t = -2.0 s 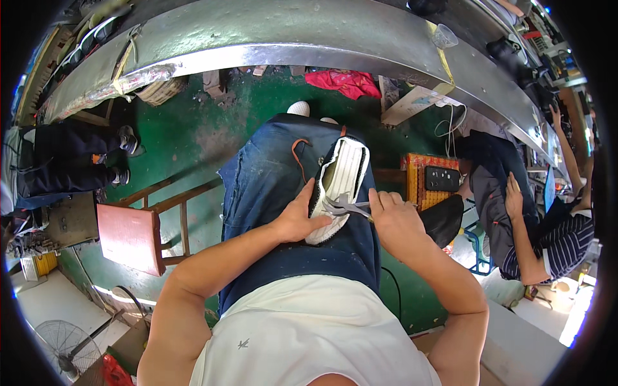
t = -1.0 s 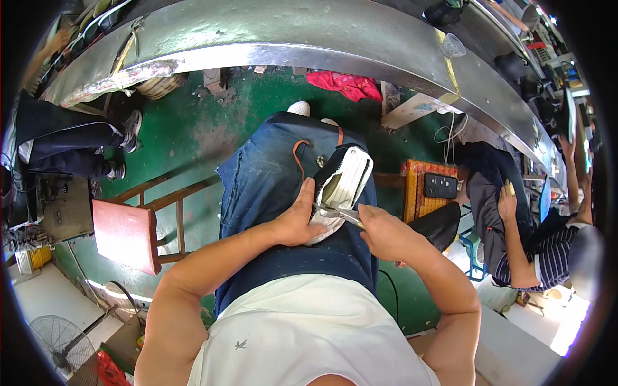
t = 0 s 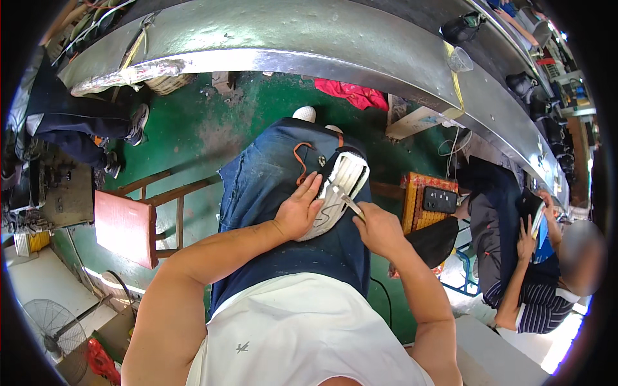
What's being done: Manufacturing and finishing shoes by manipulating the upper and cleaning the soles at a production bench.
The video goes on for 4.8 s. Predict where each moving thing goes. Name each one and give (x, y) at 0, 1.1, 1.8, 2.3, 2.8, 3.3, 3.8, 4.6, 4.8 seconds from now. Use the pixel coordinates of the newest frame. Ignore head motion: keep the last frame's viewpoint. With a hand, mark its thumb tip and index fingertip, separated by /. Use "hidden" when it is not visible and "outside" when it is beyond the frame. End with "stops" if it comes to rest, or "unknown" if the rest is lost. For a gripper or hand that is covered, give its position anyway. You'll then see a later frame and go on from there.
black shoe with white bottom and orange laces: (336, 193) (333, 198) (319, 205) (327, 205) (329, 206) (331, 201) (332, 196) (329, 200) (328, 202)
metal lasting pliers with yellow handles: (351, 205) (342, 221) (367, 226) (346, 222) (349, 212) (353, 212) (353, 217) (353, 183) (347, 202)
left hand: (318, 202)/(317, 176) (312, 226)/(297, 185) (343, 184)/(337, 163) (308, 200)/(306, 200) (310, 190)/(322, 183) (326, 198)/(321, 175) (327, 199)/(338, 175) (324, 200)/(315, 170) (328, 202)/(318, 172)
right hand: (357, 224)/(360, 207) (346, 229)/(353, 226) (365, 249)/(363, 239) (356, 247)/(355, 222) (360, 231)/(369, 228) (356, 227)/(362, 221) (356, 232)/(346, 238) (357, 196)/(360, 206) (349, 215)/(356, 214)

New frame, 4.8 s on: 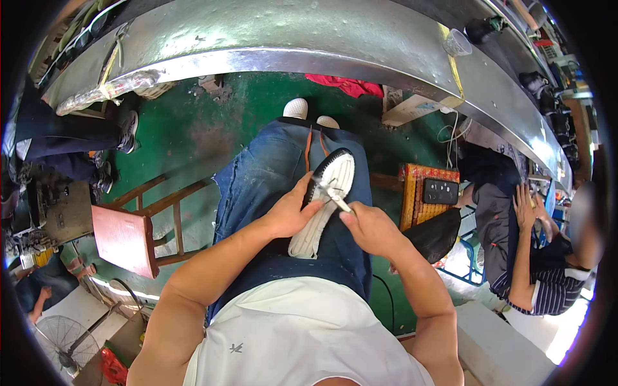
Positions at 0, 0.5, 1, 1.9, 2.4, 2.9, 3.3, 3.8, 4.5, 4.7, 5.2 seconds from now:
black shoe with white bottom and orange laces: (322, 204) (322, 201) (323, 202) (309, 195) (308, 188) (304, 188) (297, 189) (300, 183) (304, 183) (307, 188) (305, 182)
metal lasting pliers with yellow handles: (341, 203) (328, 234) (333, 248) (387, 131) (403, 57) stops
left hand: (321, 204)/(309, 172) (326, 201)/(321, 178) (313, 220)/(307, 186) (303, 170)/(317, 175) (283, 186)/(288, 170) (294, 179)/(288, 178) (307, 174)/(318, 171) (285, 163)/(291, 157) (264, 173)/(256, 180) (255, 190)/(257, 195) (297, 182)/(303, 175)
right hand: (344, 217)/(352, 214) (343, 251)/(346, 231) (343, 263)/(348, 254) (389, 159)/(396, 161) (333, 206)/(329, 225) (333, 187)/(329, 188) (289, 153)/(291, 156) (312, 163)/(303, 160) (350, 179)/(347, 181) (348, 174)/(346, 174) (298, 188)/(301, 188)

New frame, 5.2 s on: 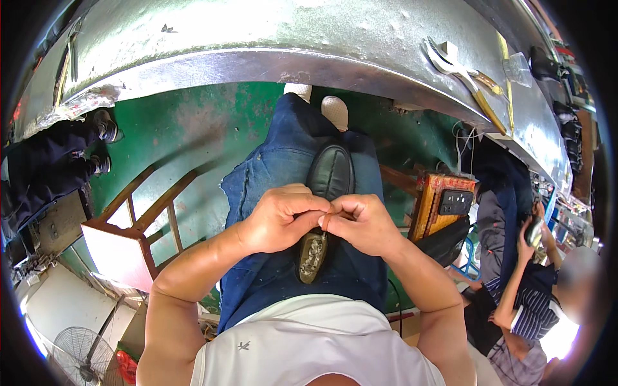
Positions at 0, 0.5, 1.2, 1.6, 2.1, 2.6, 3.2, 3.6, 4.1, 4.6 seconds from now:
metal lasting pliers with yellow handles: (466, 80) (466, 80) (458, 84) (458, 92) (460, 84) (417, 214) (330, 254) (344, 252) (314, 232) (311, 222)
black shoe with white bottom and orange laces: hidden hidden hidden hidden outside (327, 225) (285, 259) (267, 262) (272, 254) (273, 242)
left hand: (320, 220)/(328, 213) (324, 261)/(301, 204) unknown
right hand: (320, 226)/(322, 223) (392, 198)/(405, 182) (461, 94)/(481, 70) (461, 99)/(478, 82) (463, 91)/(482, 80) (415, 222)/(397, 226) (329, 289)/(323, 274) (339, 283)/(328, 264) (311, 261)/(314, 252) (325, 253)/(336, 240)

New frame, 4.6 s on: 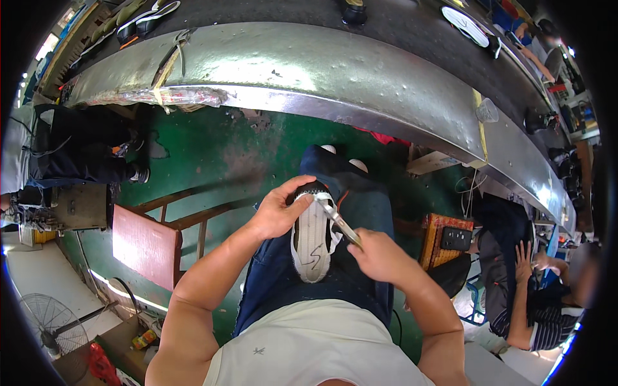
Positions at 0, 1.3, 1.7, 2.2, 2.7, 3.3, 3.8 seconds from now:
metal lasting pliers with yellow handles: (342, 225) (382, 262) (366, 255) (375, 239) (394, 219) (387, 230) (393, 250)
black shoe with white bottom and orange laces: (313, 233) (358, 241) (357, 241) (359, 235) (359, 236) (360, 236) (360, 227)
left hand: (310, 200)/(315, 181) (341, 264)/(342, 227) (339, 226)/(348, 224) (340, 225)/(342, 214) (350, 243)/(362, 220) (347, 257)/(349, 223) (332, 268)/(333, 225)
right hand: (350, 249)/(358, 242) (385, 280)/(388, 269) (373, 276)/(381, 269) (378, 256)/(385, 242) (388, 242)/(392, 238) (388, 237)/(385, 243) (389, 260)/(383, 262)

